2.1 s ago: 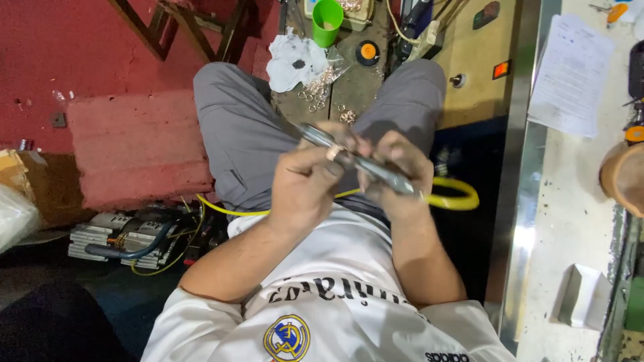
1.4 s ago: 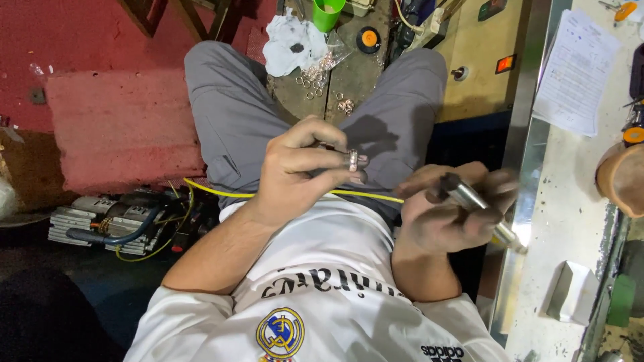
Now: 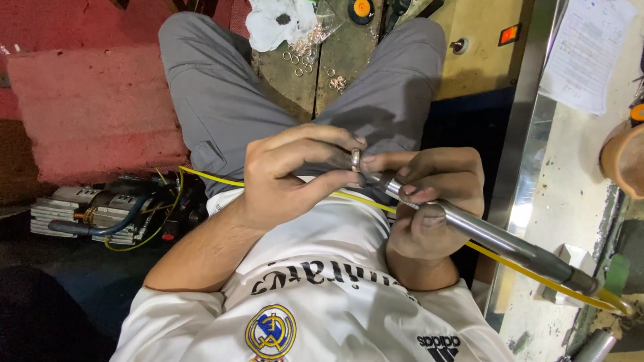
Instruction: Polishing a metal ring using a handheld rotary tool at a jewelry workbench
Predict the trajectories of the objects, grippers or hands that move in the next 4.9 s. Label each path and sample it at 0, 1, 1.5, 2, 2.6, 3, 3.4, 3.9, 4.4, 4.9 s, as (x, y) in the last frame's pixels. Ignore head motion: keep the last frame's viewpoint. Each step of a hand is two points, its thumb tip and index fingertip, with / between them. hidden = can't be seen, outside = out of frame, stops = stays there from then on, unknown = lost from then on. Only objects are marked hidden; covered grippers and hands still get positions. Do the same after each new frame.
metal rotary tool with yellow hose: (477, 230) (471, 227) (468, 225) (466, 224) stops
left hand: (360, 175)/(348, 168) (362, 179)/(357, 152) (362, 179)/(350, 150) (359, 182)/(343, 163) (358, 183)/(337, 167) (356, 181)/(342, 161) stops
right hand: (435, 213)/(414, 190) (430, 203)/(409, 185) (424, 203)/(405, 181) (417, 198)/(397, 183) (415, 197)/(397, 183) (407, 201)/(392, 188) (409, 197)/(393, 183) (407, 196)/(391, 184) stops

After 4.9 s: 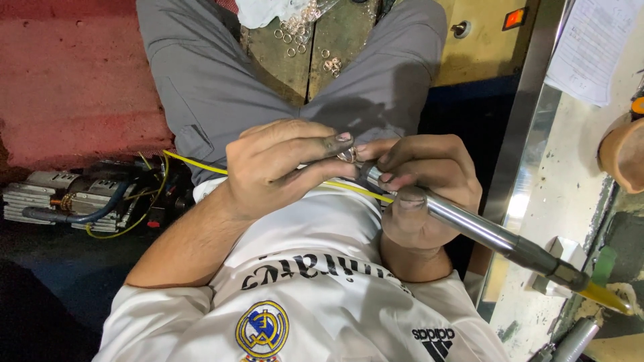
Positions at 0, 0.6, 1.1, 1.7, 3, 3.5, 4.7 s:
right hand: (413, 198)/(390, 180) (421, 192)/(395, 178) (419, 197)/(393, 180) (427, 196)/(396, 182) (418, 199)/(391, 179) (421, 195)/(393, 175) (413, 196)/(390, 176)

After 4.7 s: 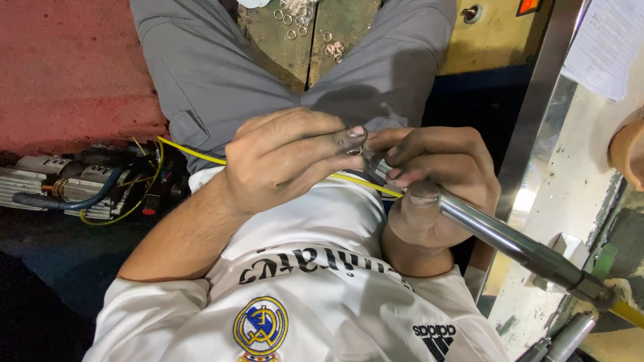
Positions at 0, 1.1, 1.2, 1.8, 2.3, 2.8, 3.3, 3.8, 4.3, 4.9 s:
metal rotary tool with yellow hose: (486, 227) (484, 226) (489, 221) (491, 227) (488, 227) (489, 227) (508, 214) (502, 211) (494, 225) (491, 226)
left hand: (362, 163)/(354, 139) (362, 167)/(348, 144) (364, 169)/(349, 144) (366, 172)/(347, 151) (368, 171)/(348, 149) (367, 171)/(352, 148) (364, 162)/(353, 140) (365, 153)/(362, 126) (367, 157)/(358, 134) (364, 157)/(346, 140)
right hand: (426, 196)/(399, 171) (423, 197)/(396, 174) (428, 189)/(402, 168) (434, 196)/(405, 172) (420, 198)/(403, 175) (422, 195)/(401, 175) (488, 209)/(502, 170) (448, 199)/(432, 170) (432, 203)/(417, 173) (428, 201)/(402, 174)

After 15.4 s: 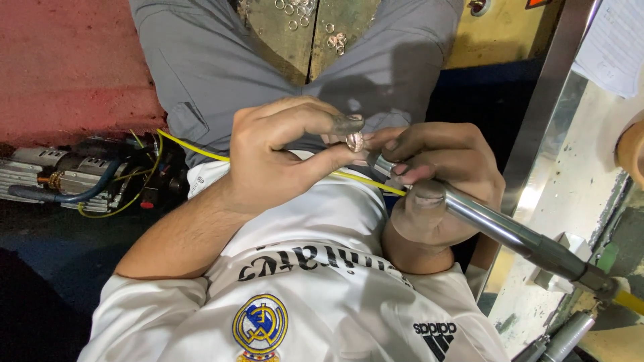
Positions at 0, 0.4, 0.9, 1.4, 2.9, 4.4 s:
metal rotary tool with yellow hose: (488, 220) (487, 221) (513, 223) (518, 205) (502, 228) (496, 227)
left hand: (366, 155)/(341, 139) (367, 154)/(342, 139) (369, 160)/(357, 125) (366, 156)/(360, 127) (365, 156)/(355, 136) (363, 152)/(346, 143)
right hand: (434, 193)/(408, 168) (427, 191)/(399, 171) (505, 224)/(467, 170) (490, 203)/(460, 151) (445, 212)/(408, 178) (442, 204)/(409, 171)

